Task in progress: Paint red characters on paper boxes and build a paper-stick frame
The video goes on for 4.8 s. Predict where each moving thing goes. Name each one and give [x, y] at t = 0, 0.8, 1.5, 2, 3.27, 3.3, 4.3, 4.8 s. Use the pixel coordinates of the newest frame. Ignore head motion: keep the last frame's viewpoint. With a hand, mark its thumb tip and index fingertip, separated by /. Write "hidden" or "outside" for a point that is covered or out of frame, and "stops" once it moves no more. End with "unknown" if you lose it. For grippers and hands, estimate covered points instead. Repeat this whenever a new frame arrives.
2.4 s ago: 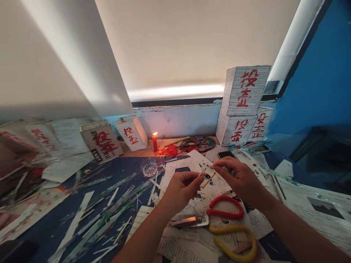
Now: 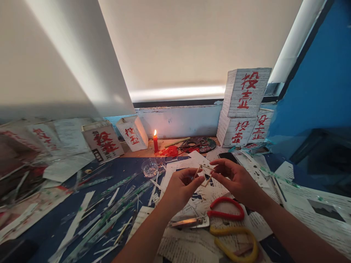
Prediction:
small square stick frame: [205, 175] [201, 179] [200, 181] [199, 181] [199, 182] [199, 182] [204, 177] [204, 177]
left hand: [206, 177]/[204, 174] [206, 177]/[206, 172] [204, 175]/[205, 176] [205, 176]/[205, 177] [206, 175]/[206, 179] [206, 175]/[206, 177] [201, 171]/[203, 171] [202, 171]/[203, 171]
right hand: [213, 173]/[211, 166] [210, 178]/[208, 169] [209, 180]/[206, 171] [209, 179]/[206, 173] [207, 180]/[206, 175] [207, 180]/[206, 174] [212, 174]/[210, 169] [212, 174]/[210, 169]

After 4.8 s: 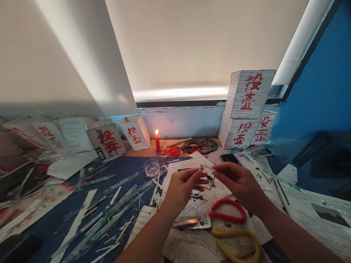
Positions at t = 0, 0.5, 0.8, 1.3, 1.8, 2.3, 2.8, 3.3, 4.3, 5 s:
small square stick frame: [207, 178] [207, 177] [207, 177] [206, 174] [210, 178] [210, 178] [207, 174] [208, 176] [218, 177] [218, 180]
left hand: [204, 171]/[206, 172] [204, 172]/[206, 172] [204, 171]/[206, 172] [202, 170]/[203, 171] [212, 179]/[212, 177] [212, 180]/[215, 179] [204, 171]/[204, 171] [204, 172]/[204, 168] [215, 198]/[206, 162] [218, 202]/[208, 168]
right hand: [215, 175]/[213, 170] [216, 172]/[214, 169] [216, 173]/[215, 169] [229, 160]/[228, 158] [218, 176]/[213, 172] [217, 176]/[213, 174] [219, 173]/[216, 163] [217, 173]/[214, 165] [224, 168]/[219, 163] [223, 169]/[218, 164]

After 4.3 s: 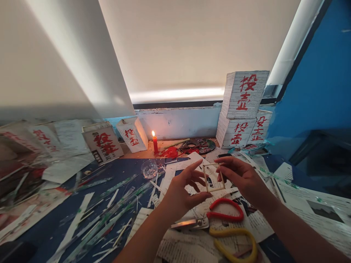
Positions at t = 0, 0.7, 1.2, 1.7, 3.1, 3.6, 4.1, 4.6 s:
left hand: [212, 198]/[203, 162] [214, 202]/[205, 168] [214, 203]/[205, 169] [214, 201]/[204, 167] [212, 198]/[203, 166] [212, 198]/[203, 165] [212, 199]/[204, 165] [214, 204]/[208, 169]

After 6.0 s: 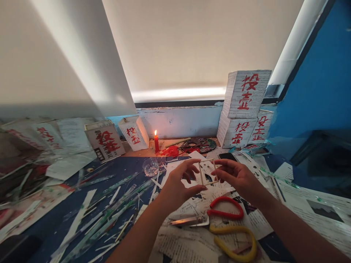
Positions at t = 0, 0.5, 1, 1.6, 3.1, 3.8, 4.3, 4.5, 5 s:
small square stick frame: [209, 172] [203, 166] [206, 172] [211, 173] [200, 181] [200, 187] [203, 190] [204, 190] [198, 205]
left hand: [208, 190]/[201, 163] [199, 182]/[191, 159] [206, 192]/[200, 165] [209, 191]/[201, 164] [184, 175]/[185, 174] [174, 178]/[179, 174] [121, 225]/[124, 226] [119, 227]/[124, 228] unknown
right hand: [215, 171]/[212, 164] [219, 166]/[216, 170] [213, 176]/[210, 175] [213, 173]/[212, 175] [209, 182]/[207, 182] [207, 188]/[204, 186] [205, 187]/[203, 187] [205, 188]/[203, 185] [201, 196]/[195, 192]

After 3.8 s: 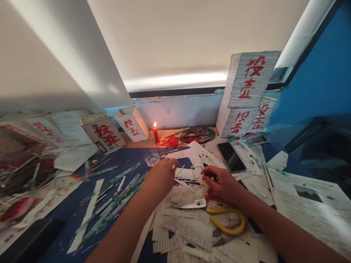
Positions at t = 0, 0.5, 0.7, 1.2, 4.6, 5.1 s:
small square stick frame: [199, 175] [199, 176] [199, 176] [194, 188] [194, 184] [194, 184]
left hand: [173, 170]/[178, 166] [129, 210]/[132, 210] [127, 211]/[132, 212] unknown
right hand: [204, 179]/[201, 177] [202, 178]/[201, 177] [202, 178]/[201, 175] [198, 185]/[194, 182] [264, 159]/[262, 161] [279, 155]/[278, 158]

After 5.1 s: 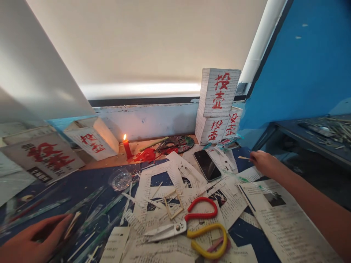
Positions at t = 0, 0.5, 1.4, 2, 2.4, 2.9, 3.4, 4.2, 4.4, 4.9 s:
short thin stick: hidden hidden [155, 190] [159, 196] [155, 188] [157, 188] [154, 198] [156, 201] [156, 194] [163, 195]
short thin stick: [245, 158] [212, 178] [177, 194] [177, 198] [178, 197] [180, 195] [181, 195] [181, 195] [181, 193] [180, 192]
right hand: [250, 159]/[250, 162] [218, 176]/[216, 174] [183, 202]/[183, 206] [184, 203]/[185, 209] [183, 201]/[184, 206] [185, 198]/[186, 203] [184, 191]/[186, 195] [186, 199]/[186, 196] [187, 201]/[185, 200] [185, 195]/[183, 195]

